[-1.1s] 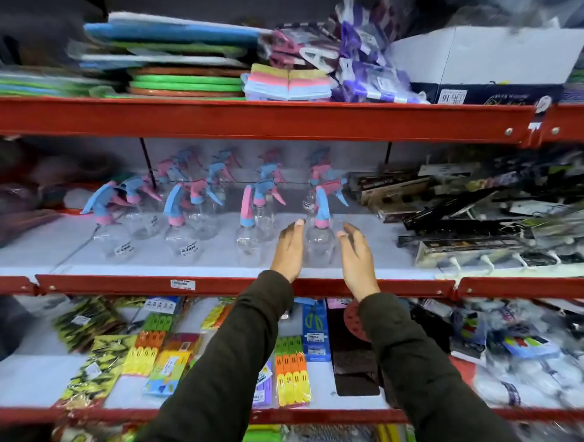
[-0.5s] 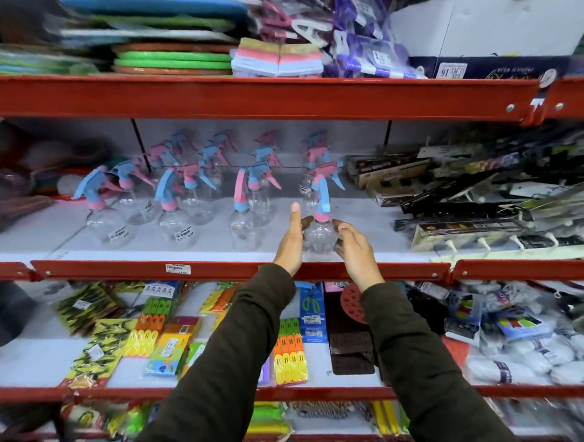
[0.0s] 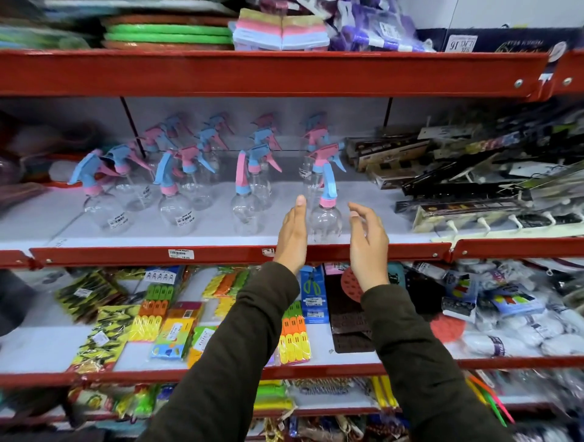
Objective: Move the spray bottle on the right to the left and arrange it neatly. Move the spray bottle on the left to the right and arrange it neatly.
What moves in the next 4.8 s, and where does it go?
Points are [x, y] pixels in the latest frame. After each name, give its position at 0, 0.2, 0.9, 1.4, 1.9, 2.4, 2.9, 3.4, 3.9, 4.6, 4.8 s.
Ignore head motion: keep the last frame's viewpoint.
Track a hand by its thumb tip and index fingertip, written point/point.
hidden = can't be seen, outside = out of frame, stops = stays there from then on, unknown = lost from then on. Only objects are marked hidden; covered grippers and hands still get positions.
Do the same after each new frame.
clear spray bottle with pink head and blue collar: [245, 202] [245, 202] [247, 205] [249, 216] stops
clear spray bottle with blue head and pink collar: [172, 201] [172, 201] [172, 201] [172, 201] [172, 201] [172, 203] [166, 216] stops
clear spray bottle with blue head and pink collar: [99, 201] [99, 201] [99, 201] [99, 201] [99, 201] [99, 201] [99, 201] [99, 201] [95, 207] [85, 216] [84, 216]
left hand: [302, 197]/[305, 197] [266, 208]/[278, 199] [218, 182]/[245, 192] [228, 195]/[251, 196] [174, 204]/[184, 191] [141, 189]/[167, 192] [137, 200]/[168, 202] [62, 209]/[79, 195] [33, 194]/[76, 197] [27, 208]/[66, 210] [31, 201]/[74, 207]
right hand: [354, 216]/[347, 205] [331, 215]/[319, 211] [264, 203]/[257, 198] [260, 214]/[258, 204] [213, 215]/[209, 210] [184, 202]/[179, 196] [181, 213]/[172, 208] [121, 218]/[107, 215] [99, 203]/[110, 199] [88, 208]/[100, 204] [82, 218]/[96, 210]

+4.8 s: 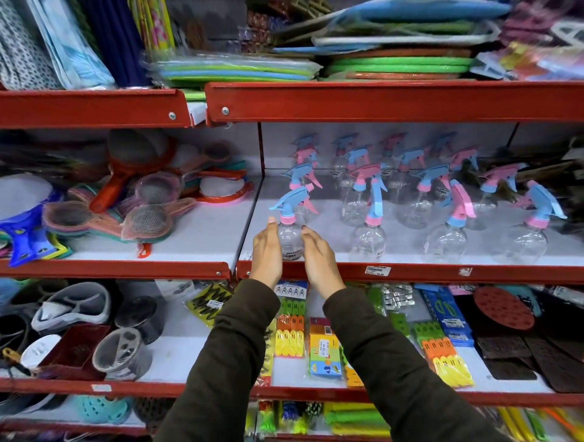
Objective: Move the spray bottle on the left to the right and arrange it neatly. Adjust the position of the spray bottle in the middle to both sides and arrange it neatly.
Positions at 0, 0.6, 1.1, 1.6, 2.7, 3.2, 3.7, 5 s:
left hand: [272, 217]/[286, 223] [274, 223]/[274, 219] [339, 233]/[343, 223] [360, 220]/[363, 222] [378, 234]/[373, 221] [458, 232]/[448, 226] [443, 218]/[434, 215] [540, 243]/[526, 234]
right hand: [303, 234]/[299, 226] [305, 241]/[304, 228] [392, 237]/[391, 222] [390, 241]/[383, 229] [424, 247]/[423, 231] [471, 227]/[455, 224] [480, 233]/[466, 224] [579, 247]/[569, 229]

